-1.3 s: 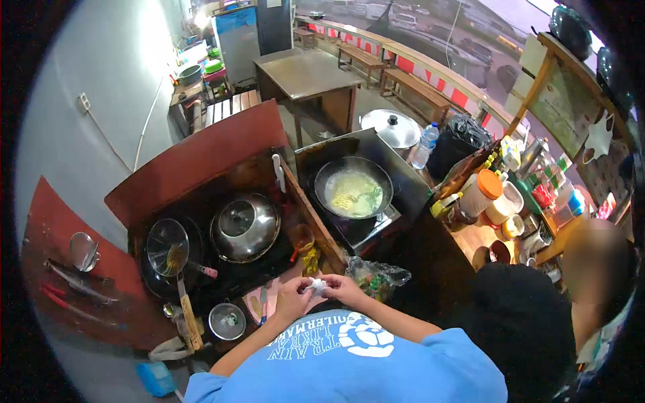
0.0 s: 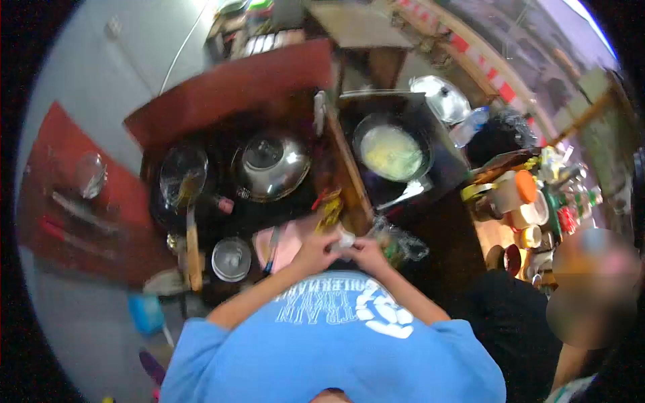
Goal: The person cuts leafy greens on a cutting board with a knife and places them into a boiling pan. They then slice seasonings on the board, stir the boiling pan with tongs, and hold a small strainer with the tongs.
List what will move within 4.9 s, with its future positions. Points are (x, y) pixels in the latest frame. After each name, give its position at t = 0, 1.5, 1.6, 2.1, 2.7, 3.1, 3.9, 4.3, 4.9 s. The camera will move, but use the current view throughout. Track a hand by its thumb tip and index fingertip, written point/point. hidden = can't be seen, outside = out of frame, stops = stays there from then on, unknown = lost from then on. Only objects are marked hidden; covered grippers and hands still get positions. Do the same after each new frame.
crumpled white tissue: (345, 240) hidden hidden (298, 229) (297, 232) (323, 242) (323, 244) (307, 253) (312, 272)
left hand: (341, 254)/(340, 240) (293, 234)/(292, 230) (295, 232)/(293, 230) (307, 230)/(306, 225) (298, 239)/(297, 234) (324, 246)/(324, 236) (317, 242)/(324, 246) (302, 247)/(307, 250) (290, 272)/(289, 268)
right hand: (342, 250)/(340, 249) (377, 254)/(374, 255) (377, 253)/(374, 254) (373, 256)/(371, 257) (369, 258)/(366, 259) (368, 260)/(364, 260) (347, 256)/(341, 253) (314, 257)/(312, 251) (314, 270)/(316, 268)

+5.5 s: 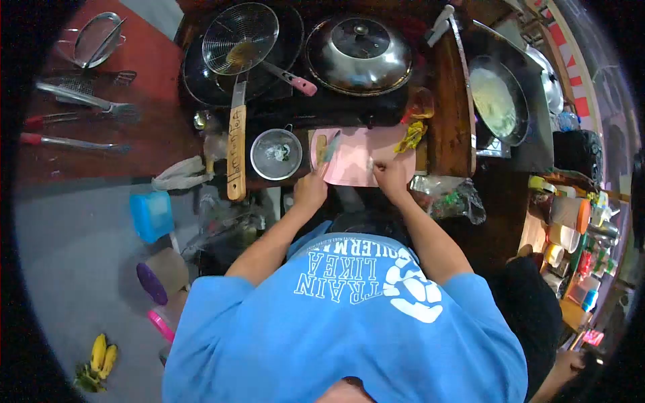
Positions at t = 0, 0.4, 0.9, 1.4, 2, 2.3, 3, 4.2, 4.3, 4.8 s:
crumpled white tissue: (376, 165) (351, 155) (318, 141) (320, 155) (319, 140) (317, 149) (313, 170) (325, 161) (327, 163) (333, 173)
blue-handled knife: (329, 153) (300, 186) (285, 195) (284, 194) (279, 196) (279, 203) (287, 197) stops
left hand: (320, 182)/(319, 170) (297, 212)/(293, 198) (286, 222)/(281, 209) (285, 219)/(279, 206) (281, 226)/(275, 214) (281, 231)/(274, 219) (284, 226)/(279, 213) stops
right hand: (373, 166)/(374, 163) (349, 156)/(350, 153) (323, 143)/(323, 141) (328, 160)/(324, 158) (323, 145)/(321, 142) (310, 137)/(311, 137) (318, 170)/(316, 167) (328, 165)/(327, 162) (331, 169)/(328, 165) (335, 178)/(332, 175)

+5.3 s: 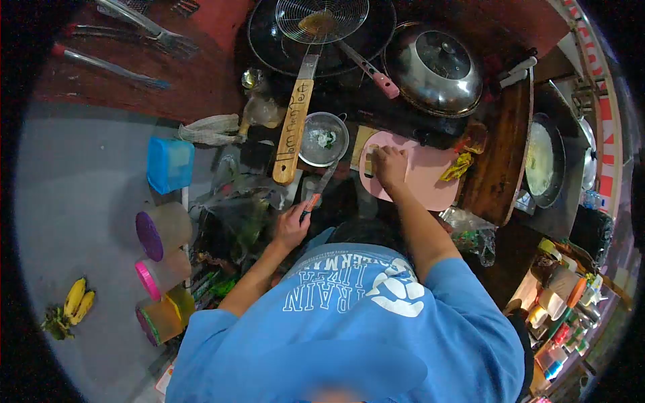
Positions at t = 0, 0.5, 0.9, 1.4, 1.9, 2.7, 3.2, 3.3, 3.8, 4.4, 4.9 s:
crumpled white tissue: (372, 151) (372, 152) (372, 153) (372, 153) (380, 166) (366, 167) (357, 167) (358, 168) (356, 167) (369, 168) (379, 169)
right hand: (375, 157)/(375, 152) (378, 147)/(375, 145) (381, 148)/(383, 147) (376, 155)/(375, 155) (386, 168)/(382, 167) (364, 151)/(366, 151) (362, 171)/(364, 171) (363, 171)/(364, 171) (360, 173)/(358, 169) (377, 149)/(379, 148) (379, 167)/(380, 169)

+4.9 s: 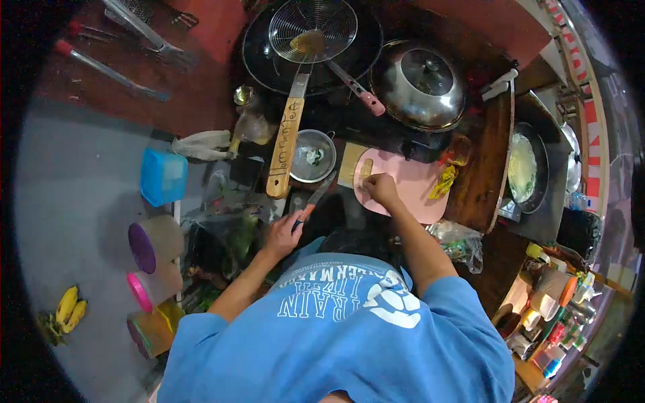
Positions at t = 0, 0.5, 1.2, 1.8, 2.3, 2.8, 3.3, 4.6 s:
crumpled white tissue: (366, 184) (388, 183) (369, 177) (367, 176) (366, 179) (367, 182) (432, 252) hidden
blue-handled knife: (315, 198) (320, 199) (335, 195) (324, 200) (323, 200) (322, 196) (353, 192) (390, 187)
left hand: (301, 225)/(300, 211) (308, 224)/(309, 210) (325, 221)/(328, 206) (315, 227)/(315, 213) (312, 226)/(312, 212) (312, 222)/(312, 208) (346, 214)/(353, 201) (400, 221)/(408, 207)
right hand: (366, 183)/(367, 184) (389, 181)/(391, 179) (370, 176)/(372, 174) (370, 180)/(371, 179) (368, 189)/(370, 188) (368, 191)/(371, 189) (434, 255)/(435, 253) (466, 238)/(471, 243)

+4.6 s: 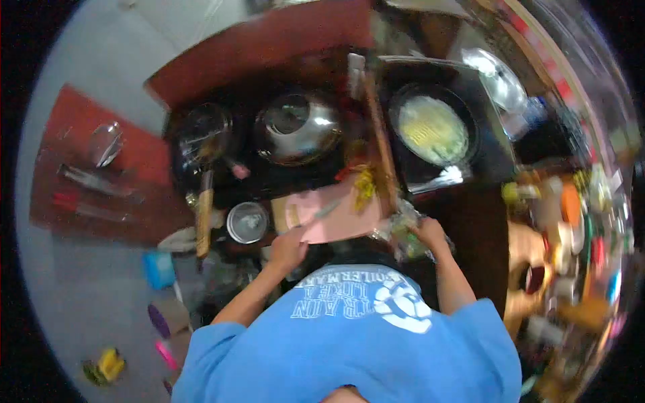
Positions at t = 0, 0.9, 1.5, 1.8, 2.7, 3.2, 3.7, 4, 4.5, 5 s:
metal tongs with slotted tips: hidden (97, 171) (86, 148) (160, 95) (402, 122) (406, 120) (422, 135) (414, 129) (428, 133) (421, 132)
left hand: (305, 242)/(307, 229) (81, 183)/(82, 184) (60, 168)/(62, 167) (105, 140)/(102, 138) (398, 121)/(389, 117) (404, 122)/(391, 113) (417, 135)/(414, 133) (411, 127)/(408, 122) (417, 141)/(413, 135) (414, 134)/(411, 133)
right hand: (409, 225)/(422, 227) (416, 240)/(423, 241) (423, 245)/(427, 249) (430, 256)/(432, 263) (419, 316)/(417, 320) (447, 314)/(446, 313) (433, 309)/(431, 311) (434, 299)/(432, 300) (421, 303)/(421, 304) (422, 299)/(420, 299)

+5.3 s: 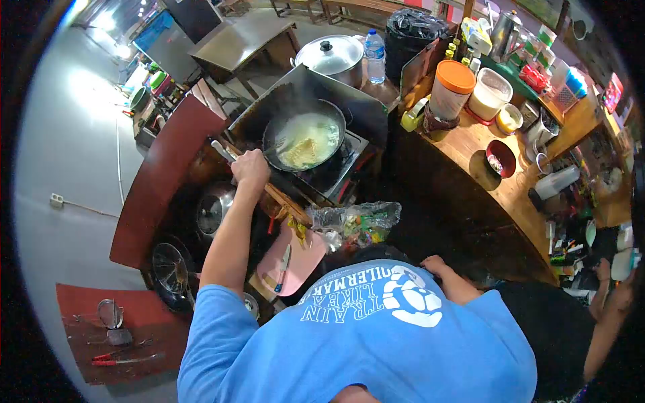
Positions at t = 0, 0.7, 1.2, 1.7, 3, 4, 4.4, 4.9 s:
metal tongs with slotted tips: (281, 152) (262, 152) (255, 157) (266, 169) (289, 166) (307, 159) stops
left hand: (259, 162)/(258, 163) (244, 165)/(244, 167) (243, 174)/(241, 174) (259, 193)/(250, 191) (289, 191)/(279, 169) (295, 192)/(284, 174) stops
right hand: (419, 265)/(420, 266) (408, 261)/(409, 261) (409, 268)/(412, 268) (407, 267)/(409, 268) (409, 271)/(414, 268) (423, 265)/(424, 273) (415, 277)/(412, 277) (412, 270)/(413, 273)

